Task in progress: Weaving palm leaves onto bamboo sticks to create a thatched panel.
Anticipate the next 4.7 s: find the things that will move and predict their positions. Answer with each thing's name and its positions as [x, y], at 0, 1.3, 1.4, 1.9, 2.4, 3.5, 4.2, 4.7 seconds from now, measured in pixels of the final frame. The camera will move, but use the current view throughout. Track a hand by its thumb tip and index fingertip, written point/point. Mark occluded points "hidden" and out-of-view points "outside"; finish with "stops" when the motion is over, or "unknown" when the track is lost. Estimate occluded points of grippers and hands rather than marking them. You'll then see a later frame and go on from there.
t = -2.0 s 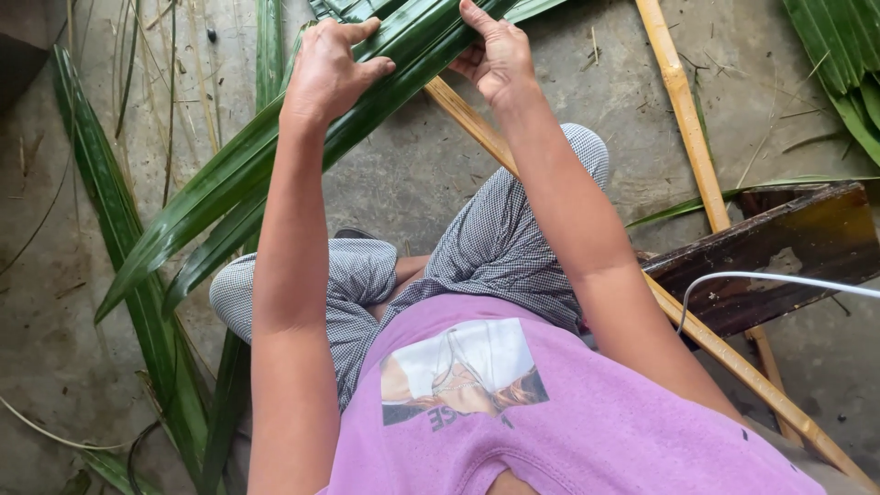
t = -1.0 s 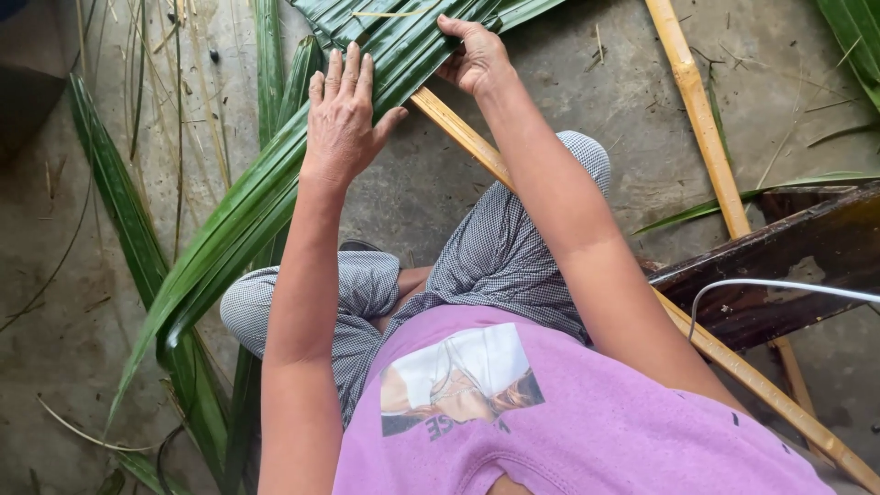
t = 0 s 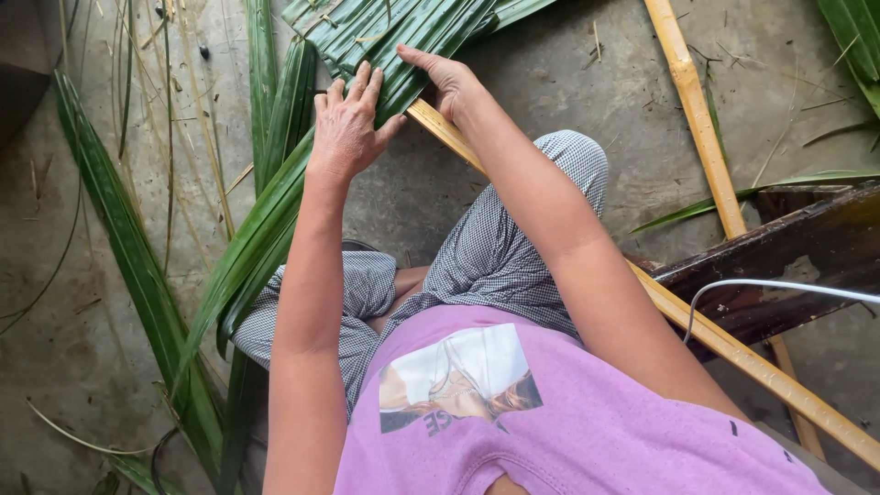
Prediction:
thatched palm leaf panel: [385, 28] [357, 25] [356, 24] [373, 26] [388, 25] [381, 30] [381, 37] [383, 40]
long split bamboo stick: [474, 157] [468, 149] [467, 147] [468, 148] [465, 150] [495, 179] [483, 175] [471, 166]
left hand: [402, 117]/[373, 70] [346, 116]/[351, 114] [346, 116]/[351, 114] [369, 83]/[364, 110] [380, 55]/[381, 97] [361, 66]/[367, 76] [365, 77]/[371, 83] [364, 80]/[369, 88]
right hand: [401, 51]/[402, 60] [409, 32]/[410, 47] [409, 32]/[409, 47] [408, 40]/[409, 52] [402, 44]/[400, 44] [412, 43]/[399, 124] [412, 61]/[416, 59] [421, 34]/[416, 43]

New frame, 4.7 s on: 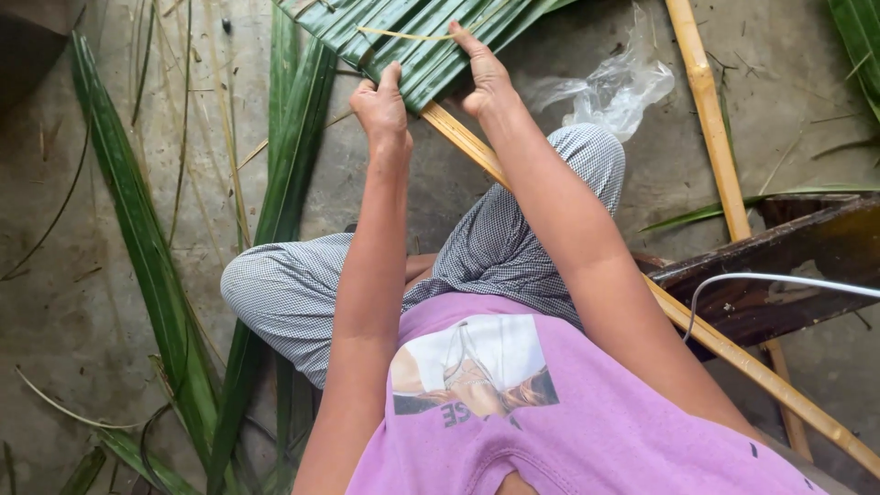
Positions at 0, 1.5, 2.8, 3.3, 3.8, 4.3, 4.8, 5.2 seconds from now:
left hand: [390, 67]/[394, 76] [394, 66]/[400, 69] [414, 109]/[447, 100] [409, 110]/[449, 101] [408, 111]/[442, 101] [409, 112]/[444, 101] [354, 104]/[403, 74] [347, 101]/[392, 63]

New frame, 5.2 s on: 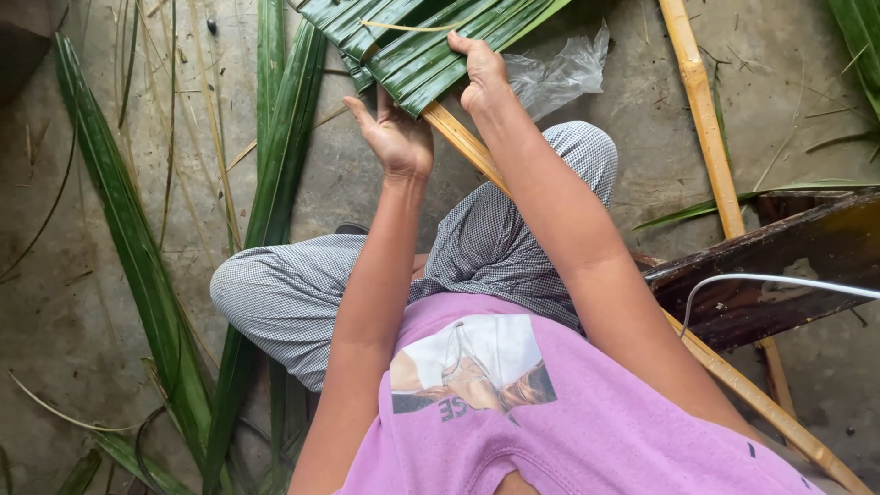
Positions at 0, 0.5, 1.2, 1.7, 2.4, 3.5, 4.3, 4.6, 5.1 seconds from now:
long green palm leaves: [429, 80] [430, 82] [431, 83] [431, 83] [427, 84] [416, 87] [402, 84] stops
thatched palm leaf panel: [415, 30] [417, 28] [417, 29] [417, 32] [413, 33] [408, 28] [402, 29] [397, 27] [407, 27]
long split bamboo stick: [494, 169] [492, 169] [494, 172] [495, 175] [495, 175] [491, 188] [485, 196] stops
left hand: [342, 105]/[388, 67] [378, 122]/[393, 96] [405, 128]/[456, 118] [396, 123]/[441, 107] [413, 125]/[434, 110] [400, 128]/[442, 120] [374, 130]/[421, 117] [372, 131]/[420, 113] [373, 130]/[427, 119]
right hand: [454, 35]/[452, 37] [456, 39]/[455, 36] [457, 35]/[452, 49] [457, 38]/[450, 49] [454, 38]/[448, 53] [441, 43]/[437, 47] [425, 34]/[422, 42] [425, 34]/[422, 44] [430, 38]/[429, 46]

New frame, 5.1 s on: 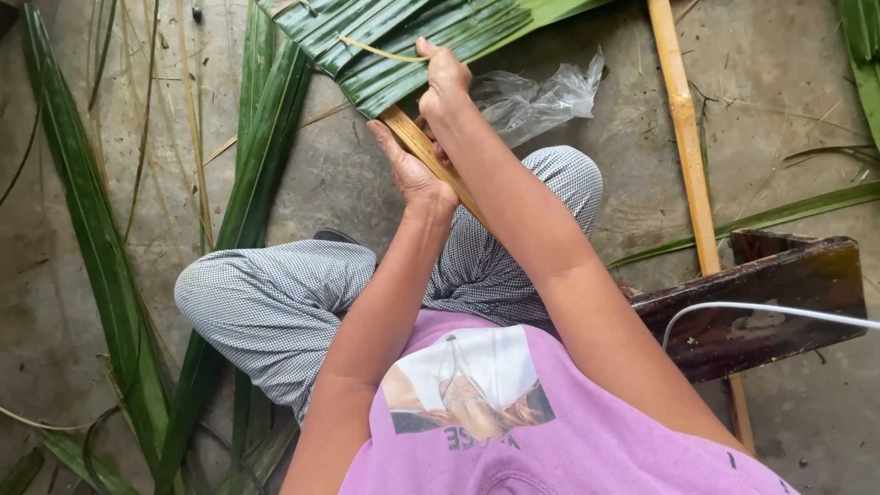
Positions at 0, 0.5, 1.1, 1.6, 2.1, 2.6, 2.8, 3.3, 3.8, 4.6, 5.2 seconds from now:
long green palm leaves: [392, 85] [389, 86] [388, 86] [385, 87] [379, 59] [382, 63] [385, 62] [381, 72] [378, 47] [383, 70] [383, 76]
thatched palm leaf panel: [406, 30] [406, 28] [405, 19] [409, 8] outside outside outside outside outside outside outside
long split bamboo stick: [467, 198] [471, 202] [477, 210] [480, 216] [472, 195] [474, 199] [475, 200] [477, 208] [471, 191] [479, 203] [478, 208]
left hand: [366, 129]/[421, 123] [364, 130]/[422, 120] [361, 138]/[417, 127] [326, 59]/[343, 62] [325, 40]/[340, 42] [330, 41]/[339, 35] [333, 42]/[341, 34] [331, 47]/[339, 41] [371, 67]/[334, 49] [366, 104]/[306, 55] [379, 139]/[345, 106]
right hand: [427, 43]/[425, 50] [419, 39]/[416, 49] [416, 38]/[413, 45] [413, 34]/[409, 44] [403, 5]/[396, 13] [405, 8]/[405, 25] [406, 13]/[406, 24] [383, 25]/[384, 44] [384, 6]/[384, 22] [394, 26]/[391, 40] [390, 30]/[388, 45]

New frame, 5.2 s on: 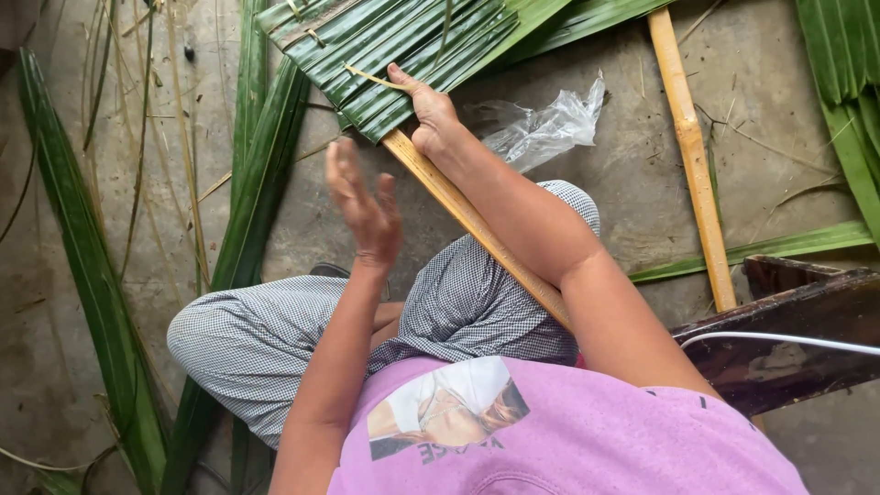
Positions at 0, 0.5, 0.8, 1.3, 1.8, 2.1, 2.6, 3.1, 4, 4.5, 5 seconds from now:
thatched palm leaf panel: [415, 39] [409, 41] [415, 37] [437, 23] [434, 26] [436, 29] [433, 27] [436, 18] [433, 4] outside [442, 1]
thin yellowish stitching strip: [437, 58] [437, 58] [437, 58] [425, 26] [433, 32] [249, 57] [493, 148] [583, 199] [556, 237] [593, 174] [581, 160]
left hand: [382, 173]/[350, 143] [411, 207]/[425, 174] [319, 148]/[299, 120] outside outside outside [341, 49]/[344, 52] [342, 52]/[348, 52] [354, 60]/[349, 64] [363, 116]/[366, 105] [368, 103]/[375, 108]
right hand: [393, 68]/[392, 81] [393, 61]/[391, 73] [395, 61]/[395, 73] [399, 65]/[399, 79] [397, 65]/[397, 76] [401, 61]/[398, 77] [401, 63]/[401, 74] [399, 62]/[398, 72] [384, 56]/[398, 69] [384, 53]/[396, 67] [377, 62]/[389, 77]

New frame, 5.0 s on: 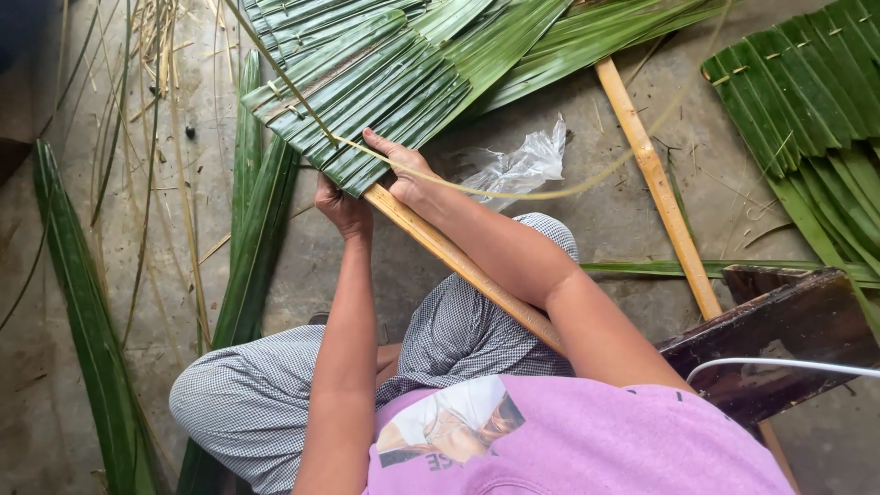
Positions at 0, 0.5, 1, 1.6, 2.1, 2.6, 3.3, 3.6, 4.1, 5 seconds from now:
long green palm leaves: [369, 165] [373, 163] [370, 155] [371, 160] [373, 155] [375, 160] [385, 153] [386, 150] [399, 133] [383, 151]
long split bamboo stick: [470, 271] [474, 265] [472, 258] [470, 258] [469, 255] [470, 259] [474, 254] [445, 236] [411, 210] [421, 201]
thin yellowish stitching strip: [529, 195] [543, 214] [559, 210] [561, 217] [560, 202] [557, 203] [518, 200] [516, 194] [429, 136] [454, 200]
left hand: [350, 164]/[356, 168] [381, 215]/[368, 196] [349, 190]/[348, 180] [363, 189]/[360, 165] [376, 175]/[365, 163] [371, 168]/[372, 171] [373, 156]/[366, 149] [376, 144]/[371, 150] [388, 156]/[388, 154] [556, 241]/[560, 228]
right hand: [356, 129]/[368, 140] [369, 130]/[382, 143] [367, 121]/[382, 132] [364, 121]/[378, 134] [372, 122]/[372, 135] [364, 119]/[379, 134] [371, 124]/[389, 140] [373, 122]/[386, 136] [373, 128]/[376, 134] [385, 125]/[385, 123]

